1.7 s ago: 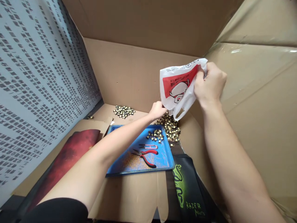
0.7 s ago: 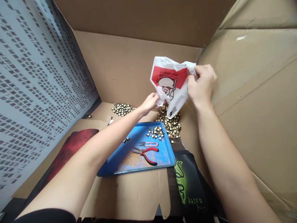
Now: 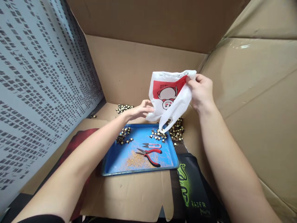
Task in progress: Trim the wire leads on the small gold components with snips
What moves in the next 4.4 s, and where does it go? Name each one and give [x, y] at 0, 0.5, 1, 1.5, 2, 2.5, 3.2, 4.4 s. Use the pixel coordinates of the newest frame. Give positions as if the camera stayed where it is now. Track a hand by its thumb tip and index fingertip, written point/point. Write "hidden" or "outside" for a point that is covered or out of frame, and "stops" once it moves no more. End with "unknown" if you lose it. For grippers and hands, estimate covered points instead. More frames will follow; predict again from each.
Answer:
white plastic bag with red print: [170, 98] [164, 108] [161, 115] [151, 118] [149, 123] [145, 124] [135, 119] [115, 100]
left hand: [152, 109]/[155, 102] [152, 123]/[157, 109] [133, 117]/[142, 113] [121, 117]/[127, 114] [127, 124]/[127, 122] [133, 125]/[133, 124] [116, 116]/[113, 116] [103, 106]/[103, 111]
right hand: [187, 77]/[185, 79] [184, 100]/[185, 85] [175, 106]/[177, 103] [174, 115]/[175, 114] [176, 116]/[171, 116] [155, 127]/[145, 116] [158, 129]/[153, 129] [162, 117]/[160, 110]

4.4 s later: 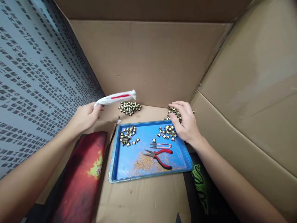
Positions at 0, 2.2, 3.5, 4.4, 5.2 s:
white plastic bag with red print: [115, 98] hidden [96, 109] stops
right hand: [171, 114]/[168, 106] [171, 135]/[169, 133] [171, 135]/[169, 134] [170, 137]/[168, 136] [156, 154]/[158, 153]

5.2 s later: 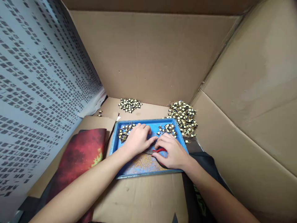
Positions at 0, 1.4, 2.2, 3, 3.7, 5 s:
left hand: [157, 138]/[150, 137] [157, 142]/[157, 138] [158, 143]/[157, 146] [160, 146]/[157, 150] [157, 141]/[158, 145] [157, 141]/[156, 147]
right hand: [155, 153]/[157, 152] [158, 143]/[157, 139] [160, 142]/[161, 145] [161, 143]/[162, 147] [165, 136]/[166, 140] [159, 138]/[158, 141]

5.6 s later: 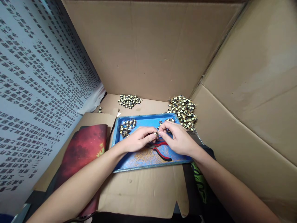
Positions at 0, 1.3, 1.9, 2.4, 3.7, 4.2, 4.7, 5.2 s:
red and black handled pliers: [159, 149] [159, 149] [159, 149] [159, 149] [159, 149] [157, 148] [166, 135] [165, 134]
small gold component with wire leads: [157, 134] [157, 133] [157, 135] [158, 135] [156, 135] [152, 128] [148, 123] [153, 130]
left hand: [158, 137]/[157, 142] [158, 135]/[157, 141] [158, 135]/[155, 142] [159, 136]/[156, 144] [158, 139]/[156, 144] [155, 131]/[154, 135] [149, 125]/[150, 129] [153, 130]/[156, 134]
right hand: [161, 132]/[162, 135] [159, 132]/[159, 133] [158, 134]/[159, 137] [158, 135]/[161, 138] [157, 133]/[160, 136] [155, 150]/[158, 147] [169, 132]/[163, 131] [160, 137]/[156, 127]

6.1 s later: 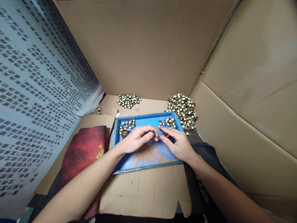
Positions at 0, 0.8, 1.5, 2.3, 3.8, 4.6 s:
red and black handled pliers: [166, 134] [166, 136] [170, 130] [167, 135] [165, 138] [161, 147]
small gold component with wire leads: [155, 132] [155, 132] [151, 127] [154, 131] [155, 133] [150, 126]
left hand: [155, 134]/[158, 138] [155, 134]/[158, 139] [152, 130]/[152, 135] [154, 133]/[155, 137] [156, 134]/[155, 141] [151, 127]/[156, 131]
right hand: [161, 136]/[156, 129] [160, 137]/[155, 130] [165, 131]/[161, 123] [162, 135]/[157, 129] [159, 140]/[152, 138] [156, 150]/[153, 143]

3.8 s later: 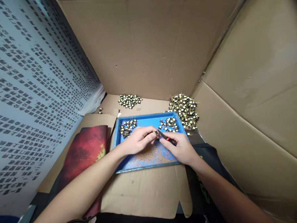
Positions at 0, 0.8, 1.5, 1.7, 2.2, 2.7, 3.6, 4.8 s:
red and black handled pliers: [167, 138] [162, 147] [165, 148] stops
small gold component with wire leads: [156, 133] [152, 126] [159, 132] [160, 133] [160, 135] [159, 136] [160, 136] [161, 137]
left hand: [157, 134]/[156, 141] [152, 127]/[158, 131] [161, 135]/[157, 143] [161, 136]/[158, 143] [159, 138]/[162, 132] [159, 136]/[161, 133] [163, 143]/[158, 135] [165, 143]/[159, 140]
right hand: [160, 140]/[153, 137] [157, 150]/[155, 143] [163, 136]/[160, 131] [164, 137]/[161, 131] [165, 138]/[162, 137] [164, 140]/[162, 139] [168, 135]/[169, 127] [164, 136]/[164, 136]

